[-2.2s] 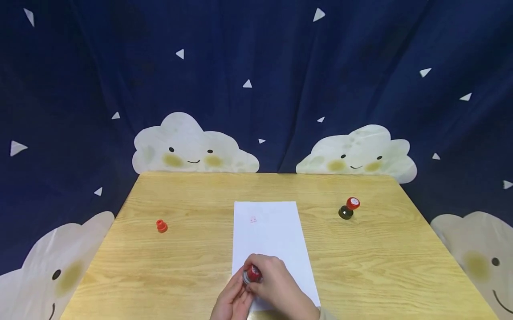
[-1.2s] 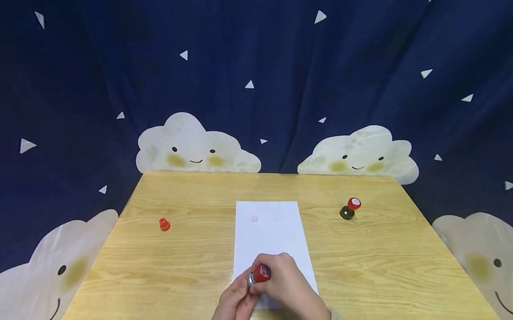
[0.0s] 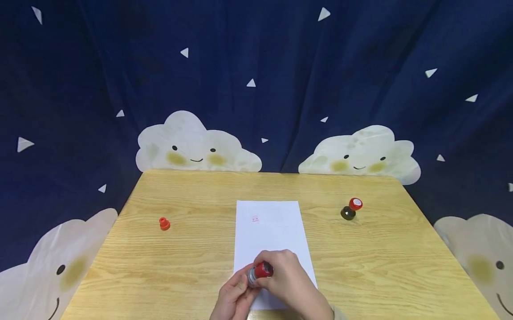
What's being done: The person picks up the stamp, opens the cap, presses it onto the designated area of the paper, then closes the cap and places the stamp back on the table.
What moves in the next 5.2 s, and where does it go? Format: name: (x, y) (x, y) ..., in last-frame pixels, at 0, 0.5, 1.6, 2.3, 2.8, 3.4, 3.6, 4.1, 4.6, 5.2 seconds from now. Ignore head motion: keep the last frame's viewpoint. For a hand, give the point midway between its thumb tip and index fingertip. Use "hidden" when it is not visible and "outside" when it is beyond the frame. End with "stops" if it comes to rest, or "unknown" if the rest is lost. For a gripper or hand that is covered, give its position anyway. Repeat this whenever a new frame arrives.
red and gray stamp: (261, 271) (278, 241) (269, 214) stops
right hand: (257, 275) (273, 243) (273, 210) stops

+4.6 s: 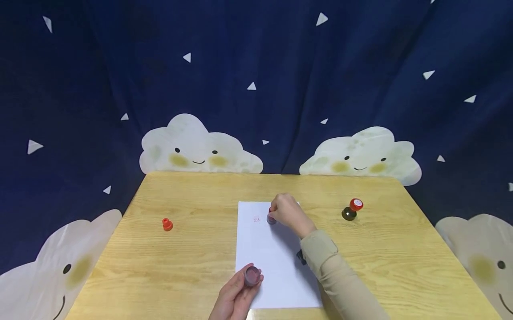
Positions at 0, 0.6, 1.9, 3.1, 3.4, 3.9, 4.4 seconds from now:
red and gray stamp: (272, 215) (273, 215) (256, 244) (255, 258) stops
translucent gray stamp cap: (252, 276) (251, 275) (251, 264) (250, 268) stops
left hand: (249, 269) (248, 270) (248, 259) stops
right hand: (273, 215) (274, 213) (258, 243) (255, 256) (253, 255) stops

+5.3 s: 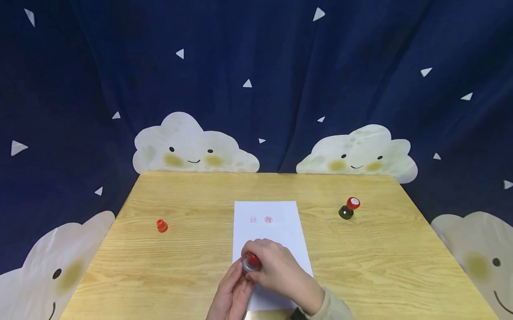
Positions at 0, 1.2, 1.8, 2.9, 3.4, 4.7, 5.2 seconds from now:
red and gray stamp: (252, 261) (302, 214) (324, 211) stops
translucent gray stamp cap: (247, 267) (296, 220) (320, 216) (319, 214) hidden (321, 216) (321, 216)
left hand: (246, 260) (245, 261) (243, 265) (239, 269) (239, 270) (225, 274) (193, 254)
right hand: (247, 266) (296, 218) (323, 212) (319, 205) (297, 216) (274, 251) (254, 231)

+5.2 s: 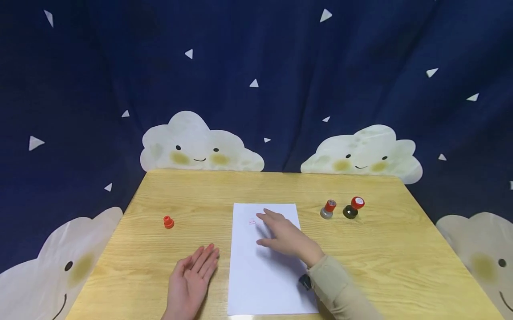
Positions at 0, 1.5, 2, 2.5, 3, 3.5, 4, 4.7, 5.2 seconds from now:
small red stamp: (168, 220) (167, 225) (167, 225) (167, 225) (168, 225) (168, 225) (182, 228) (209, 248) (239, 271)
small red stamp cap: (169, 225) hidden hidden hidden (169, 229) (169, 229) (181, 233) (207, 251) (236, 273)
left hand: (200, 250) (158, 238) (159, 238) (158, 237) (158, 237) (160, 234) (173, 238) (204, 252) (236, 270)
right hand: (259, 228) (164, 224) (165, 224) (167, 224) (168, 223) (167, 221) (181, 226) (208, 247) (234, 273)

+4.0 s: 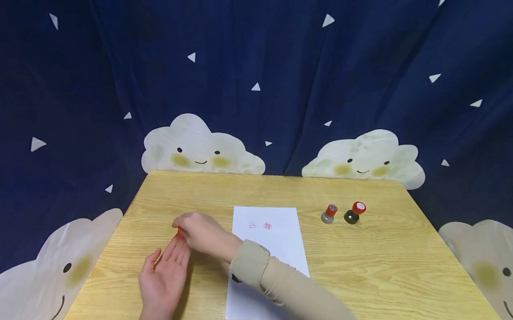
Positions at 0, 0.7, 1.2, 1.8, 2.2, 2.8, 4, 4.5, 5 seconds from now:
small red stamp: (181, 231) (208, 251) (238, 275) (253, 291) (256, 295) (255, 294) (256, 285) (262, 256) (286, 219)
small red stamp cap: (180, 236) (206, 255) (235, 278) (249, 294) (251, 297) (250, 297) (250, 287) (245, 284) (246, 281)
left hand: (172, 240) (203, 256) (236, 274) (252, 287) (254, 292) (254, 289) (254, 283) (247, 278) (248, 275)
right hand: (181, 228) (207, 250) (233, 278) (249, 293) (250, 297) (253, 294) (253, 287) (260, 259) (286, 217)

